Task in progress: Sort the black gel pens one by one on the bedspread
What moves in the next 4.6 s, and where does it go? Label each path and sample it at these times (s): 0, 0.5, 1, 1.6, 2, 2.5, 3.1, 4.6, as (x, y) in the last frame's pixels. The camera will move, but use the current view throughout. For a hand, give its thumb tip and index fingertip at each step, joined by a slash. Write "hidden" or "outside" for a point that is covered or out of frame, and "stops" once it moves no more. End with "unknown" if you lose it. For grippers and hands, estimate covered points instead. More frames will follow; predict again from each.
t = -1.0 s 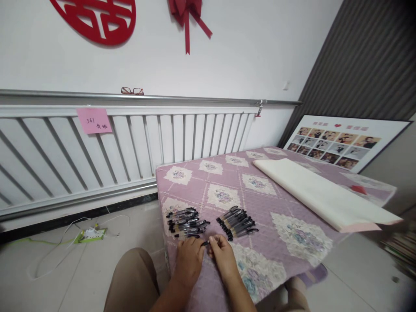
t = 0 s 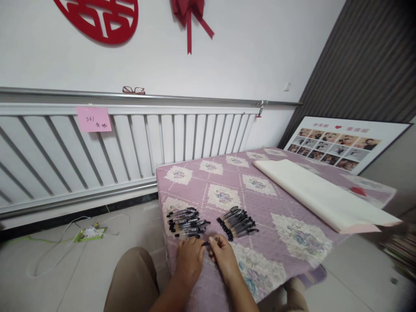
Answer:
left hand: (201, 245)/(205, 245) (202, 246)/(205, 247) (201, 245)/(205, 246) (202, 246)/(205, 249) (202, 246)/(205, 247) (198, 247)/(202, 247) (197, 247)/(199, 247) (191, 244)/(196, 241)
right hand: (209, 236)/(211, 243) (208, 239)/(210, 246) (211, 237)/(211, 242) (209, 240)/(210, 246) (213, 237)/(211, 238) (207, 238)/(211, 251) (203, 242)/(209, 253) (209, 242)/(206, 240)

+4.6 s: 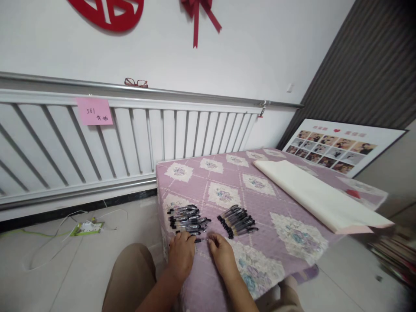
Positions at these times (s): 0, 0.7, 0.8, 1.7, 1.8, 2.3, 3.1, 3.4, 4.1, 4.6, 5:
black gel pen: (244, 232) (244, 232) (244, 232) (244, 232) (244, 232) (243, 239) (211, 255) (205, 255) (198, 250) (199, 251) (198, 253)
left hand: (192, 241)/(196, 238) (194, 242)/(197, 241) (194, 243)/(198, 242) (196, 242)/(198, 240) (197, 247)/(199, 248) (201, 256)/(202, 258) (196, 255)/(202, 256) (200, 256)/(204, 254) (198, 251)/(201, 251) (199, 251)/(203, 250) (201, 252)/(203, 254)
right hand: (210, 239)/(207, 238) (207, 241)/(204, 242) (209, 239)/(205, 238) (219, 245)/(214, 244) (226, 246)/(221, 243) (244, 241)/(241, 235) (221, 259)/(218, 244) (215, 259)/(210, 252) (220, 253)/(217, 244) (213, 256)/(211, 254) (212, 256)/(211, 256)

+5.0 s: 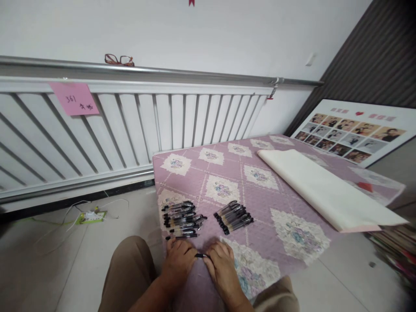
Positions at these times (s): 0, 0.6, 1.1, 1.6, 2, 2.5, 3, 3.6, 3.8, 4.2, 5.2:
right hand: (205, 257)/(204, 257) (204, 259)/(204, 259) (205, 259)/(205, 260) (206, 257)/(207, 263) (207, 258)/(206, 254) (208, 257)/(206, 257) (214, 253)/(212, 249) (210, 257)/(205, 253) stops

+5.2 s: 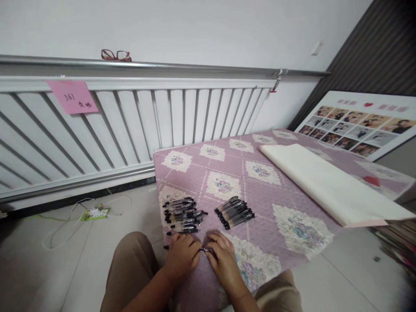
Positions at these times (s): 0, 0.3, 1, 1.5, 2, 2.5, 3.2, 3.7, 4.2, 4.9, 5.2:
black gel pen: (186, 248) (182, 248) (183, 247) (184, 247) (187, 239) (184, 230) hidden hidden hidden hidden hidden
black gel pen: (240, 221) (240, 221) (240, 221) (240, 221) (240, 221) (240, 221) (240, 221) (240, 221) (244, 225) (227, 243) (212, 245)
left hand: (199, 252)/(200, 247) (197, 249)/(198, 249) (198, 248)/(198, 245) (180, 248)/(186, 244) (186, 239)/(190, 239) (186, 231)/(188, 233) (182, 228)/(177, 208) (181, 220)/(178, 202) (184, 222)/(185, 209) (189, 242)/(198, 231) (194, 247)/(200, 237)
right hand: (209, 252)/(205, 248) (211, 248)/(209, 246) (215, 244)/(218, 232) (215, 242)/(212, 236) (206, 229)/(201, 223) (208, 231)/(207, 231) (206, 225)/(200, 209) (202, 218)/(200, 206) (236, 232)/(235, 224) (217, 248)/(210, 240) (223, 247)/(219, 233)

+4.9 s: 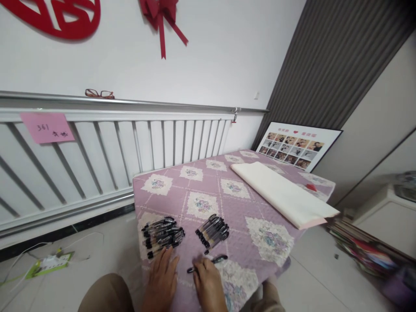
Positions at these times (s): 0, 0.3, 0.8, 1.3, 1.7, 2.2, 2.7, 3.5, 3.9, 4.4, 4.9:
black gel pen: (207, 263) (193, 268) (182, 274) (174, 271) (172, 269) (170, 270) (169, 270) (176, 265) (177, 264) (179, 263) (181, 263)
left hand: (170, 271)/(179, 257) (175, 276)/(180, 263) (180, 277)/(184, 269) (177, 273)/(181, 270) (177, 272)/(180, 268) (174, 269)/(178, 266) (174, 270)/(177, 267) (173, 268)/(177, 264) (174, 267)/(178, 261) (176, 266)/(179, 261) (178, 266)/(181, 263)
right hand: (198, 272)/(191, 265) (203, 269)/(199, 254) (193, 279)/(187, 273) (201, 271)/(197, 266) (193, 265)/(187, 259) (195, 265)/(190, 258) (195, 265)/(190, 259) (193, 262)/(184, 258) (191, 262)/(183, 258) (192, 262)/(184, 261) (193, 262)/(186, 260)

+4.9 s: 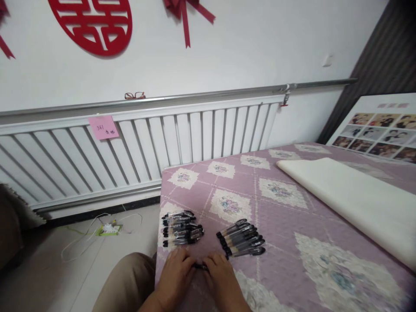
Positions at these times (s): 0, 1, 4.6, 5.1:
right hand: (210, 270)/(202, 264) (207, 270)/(202, 267) (199, 266)/(202, 281) (197, 269)/(199, 286)

